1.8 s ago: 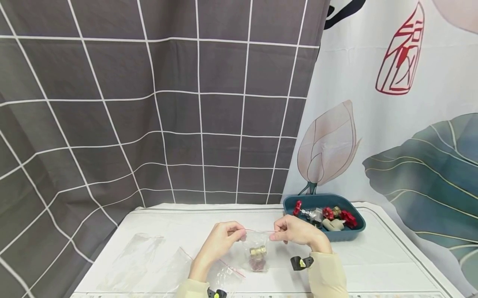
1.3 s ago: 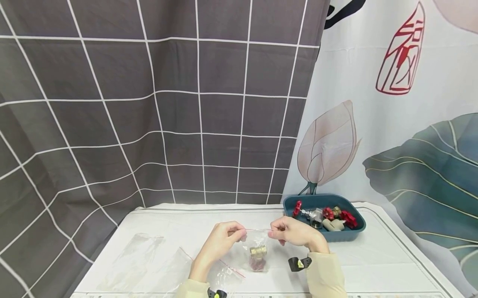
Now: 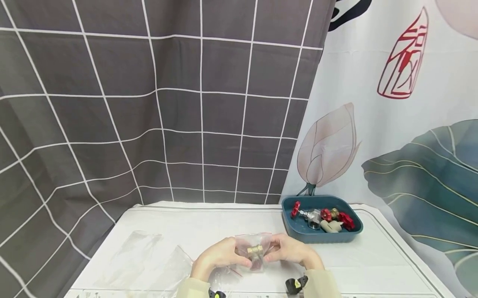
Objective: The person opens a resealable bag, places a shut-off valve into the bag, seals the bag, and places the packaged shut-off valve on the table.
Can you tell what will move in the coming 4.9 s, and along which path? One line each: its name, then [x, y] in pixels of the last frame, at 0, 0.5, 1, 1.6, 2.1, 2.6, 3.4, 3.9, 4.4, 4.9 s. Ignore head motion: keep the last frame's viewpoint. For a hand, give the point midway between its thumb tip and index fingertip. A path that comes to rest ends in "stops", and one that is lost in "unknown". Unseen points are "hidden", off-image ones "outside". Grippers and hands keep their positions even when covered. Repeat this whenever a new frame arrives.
small clear bag with brass valve: [255, 252] [253, 249] [256, 221] [260, 215] [262, 222] stops
clear resealable bag with red strip: [223, 276] [223, 276] [223, 276] [223, 276] [223, 276] [223, 276] [223, 276] [223, 276] [223, 276] [213, 279]
left hand: [254, 261] [256, 252] [257, 220] [261, 212] [260, 220] [260, 219] [249, 226] [231, 244] [213, 251] [214, 261]
right hand: [265, 257] [263, 253] [263, 221] [266, 215] [270, 222] [273, 223] [267, 215] [255, 231] [247, 244] [241, 251]

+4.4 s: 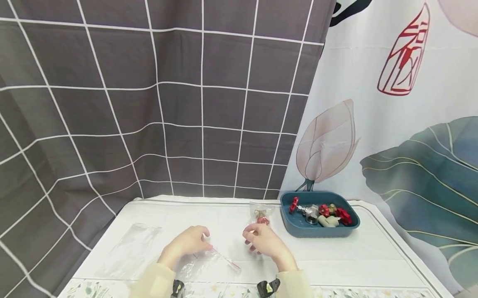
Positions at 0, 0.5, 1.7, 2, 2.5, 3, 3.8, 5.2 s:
clear resealable bag with red strip: [208, 267] [211, 266] [229, 263] [233, 259] [238, 251] [242, 243] [239, 237] [243, 239]
left hand: [212, 244] [213, 253] [229, 237] [234, 232] [243, 222] [242, 209] [257, 225] [244, 246]
right hand: [246, 237] [239, 243] [242, 246] [246, 244] [252, 239] [258, 228] [260, 222] [270, 223]

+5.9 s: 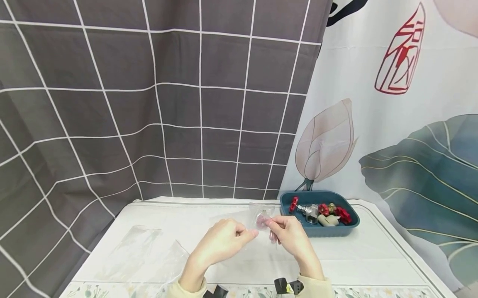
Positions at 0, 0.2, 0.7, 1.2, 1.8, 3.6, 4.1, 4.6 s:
left hand: [249, 239] [245, 223] [245, 213] [248, 223] [246, 222] stops
right hand: [269, 226] [269, 226] [267, 229] [266, 227] [285, 213] [320, 204] unknown

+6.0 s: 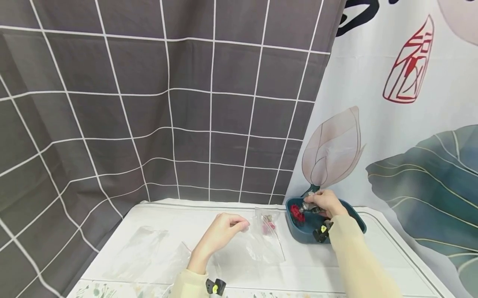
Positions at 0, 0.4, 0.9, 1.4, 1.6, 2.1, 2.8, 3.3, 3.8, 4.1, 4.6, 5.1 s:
clear resealable bag with red strip: [252, 248] [253, 248] [253, 247] [251, 246] [251, 245] [252, 245] [255, 241] [252, 239] [249, 241] [249, 241] [252, 243] [247, 233]
silver valve with red handwheel: [307, 209] [306, 196] [305, 209] [292, 217] [290, 219] [280, 221] [267, 225] [260, 230] [254, 234] [252, 236] [251, 249] [245, 238]
left hand: [251, 225] [251, 225] [252, 225] [250, 223] [250, 222] [251, 221] [257, 226] [261, 227] [262, 225] [262, 224] [259, 221] [248, 211]
right hand: [312, 202] [313, 186] [315, 198] [299, 207] [295, 210] [287, 211] [274, 213] [265, 220] [261, 224] [256, 227] [261, 222] [266, 236]

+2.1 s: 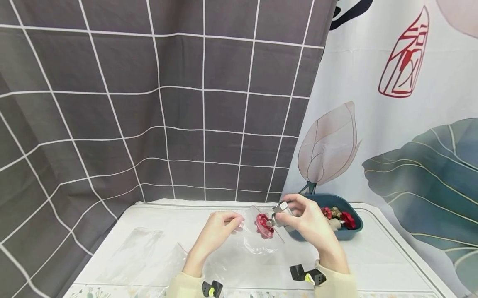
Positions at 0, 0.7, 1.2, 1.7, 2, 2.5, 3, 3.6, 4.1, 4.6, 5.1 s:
clear resealable bag with red strip: [248, 244] [251, 241] [247, 239] [245, 240] [244, 240] [247, 243] [242, 233] [248, 232] [245, 236] stops
silver valve with red handwheel: [276, 220] [262, 224] [255, 229] [249, 234] [247, 235] [246, 249] [240, 238] [244, 239] [240, 246] [244, 246] [247, 245]
left hand: [247, 221] [253, 225] [257, 227] [258, 224] [258, 223] [255, 221] [243, 210] [242, 213] [242, 218] stops
right hand: [282, 210] [270, 211] [260, 219] [257, 224] [252, 227] [256, 221] [262, 235] [269, 218] [269, 222] stops

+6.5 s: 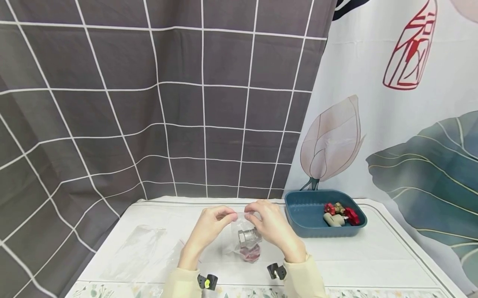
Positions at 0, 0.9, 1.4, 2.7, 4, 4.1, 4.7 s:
right hand: [248, 217] [247, 218] [247, 218] [243, 220] [247, 224] [247, 224] [252, 226]

